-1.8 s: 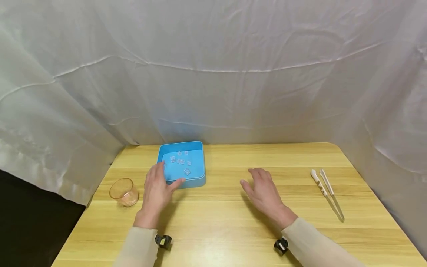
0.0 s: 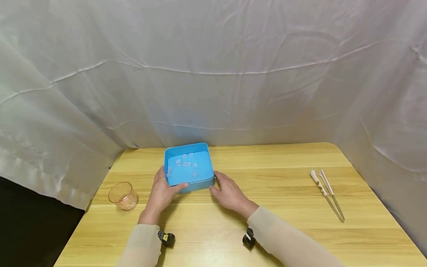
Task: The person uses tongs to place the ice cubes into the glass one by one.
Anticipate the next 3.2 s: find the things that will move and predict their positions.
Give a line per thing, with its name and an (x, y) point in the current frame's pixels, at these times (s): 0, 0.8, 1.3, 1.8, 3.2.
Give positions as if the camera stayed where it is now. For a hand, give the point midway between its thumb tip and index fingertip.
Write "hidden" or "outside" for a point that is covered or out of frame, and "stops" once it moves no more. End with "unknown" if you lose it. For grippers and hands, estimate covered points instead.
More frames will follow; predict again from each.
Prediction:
blue square tin box: (189, 167) (208, 168) (224, 168) (235, 168) (238, 168)
clear ice cube: (195, 174) (213, 176) (228, 176) (239, 176) (242, 175)
clear ice cube: (195, 165) (213, 166) (228, 166) (238, 166) (241, 165)
left hand: (176, 174) (194, 175) (209, 176) (217, 175) (206, 175)
right hand: (213, 178) (233, 179) (251, 179) (262, 179) (266, 178)

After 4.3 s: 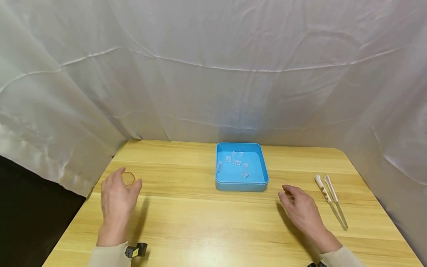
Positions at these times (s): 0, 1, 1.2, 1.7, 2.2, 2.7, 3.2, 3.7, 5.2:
amber drinking glass: (125, 185) (136, 186) (144, 186) (157, 188) (168, 191) (183, 194) (197, 199) (199, 201) (227, 202)
left hand: (133, 175) (138, 181) (146, 182) (158, 184) (170, 188) (186, 192) (200, 197) (202, 199) (230, 201)
right hand: (282, 190) (283, 190) (286, 191) (306, 193) (328, 201) (336, 207) stops

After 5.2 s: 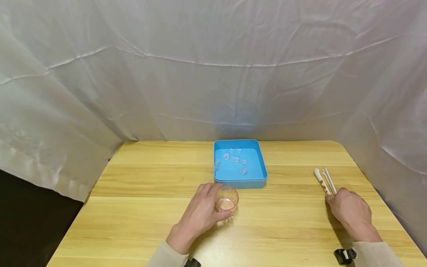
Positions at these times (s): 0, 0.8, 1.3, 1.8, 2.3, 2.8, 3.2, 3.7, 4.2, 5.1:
white-tipped metal tongs: (331, 191) (333, 190) (338, 188) (335, 185) (327, 181) (300, 172) (282, 169) (265, 174) (260, 174) (260, 175)
right hand: (336, 200) (337, 199) (346, 193) (343, 191) (332, 187) (307, 177) (289, 174) (272, 179) (270, 180) (268, 179)

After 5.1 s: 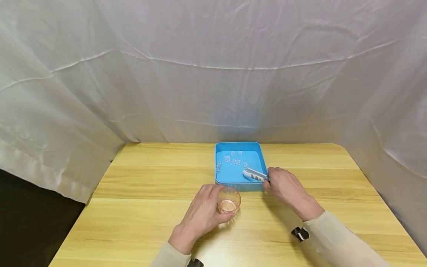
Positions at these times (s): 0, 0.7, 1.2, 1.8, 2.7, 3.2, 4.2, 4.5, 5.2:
white-tipped metal tongs: (262, 177) (265, 177) (271, 178) (264, 191) (256, 204) (256, 204) (256, 204) (256, 204) (261, 194)
clear ice cube: (246, 172) (247, 171) (250, 170) (237, 181) (229, 195) (229, 194) (228, 202) stops
right hand: (270, 181) (275, 183) (280, 184) (275, 198) (266, 210) (267, 210) (267, 211) (266, 211) (270, 201)

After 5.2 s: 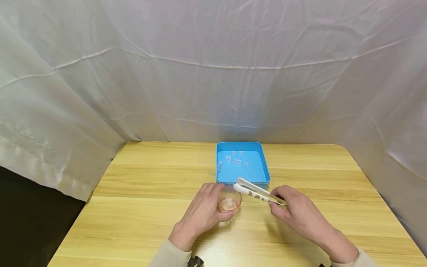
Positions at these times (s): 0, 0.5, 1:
white-tipped metal tongs: (262, 194) (265, 174) (265, 166)
right hand: (271, 202) (272, 180) (272, 172)

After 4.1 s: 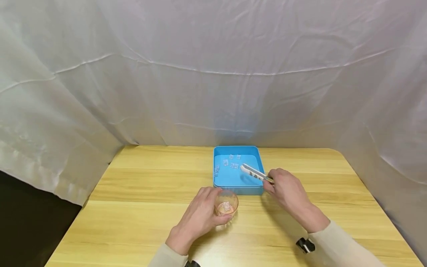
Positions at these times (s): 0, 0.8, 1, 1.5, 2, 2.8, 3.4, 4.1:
white-tipped metal tongs: (261, 176) (253, 204) (252, 205) (252, 205) (252, 205) (252, 205) (256, 200) (260, 173)
clear ice cube: (243, 167) (227, 195) (226, 197) (226, 198) (226, 198) hidden hidden hidden
right hand: (270, 182) (262, 210) (261, 211) (261, 211) (261, 211) (260, 211) (266, 205) (267, 178)

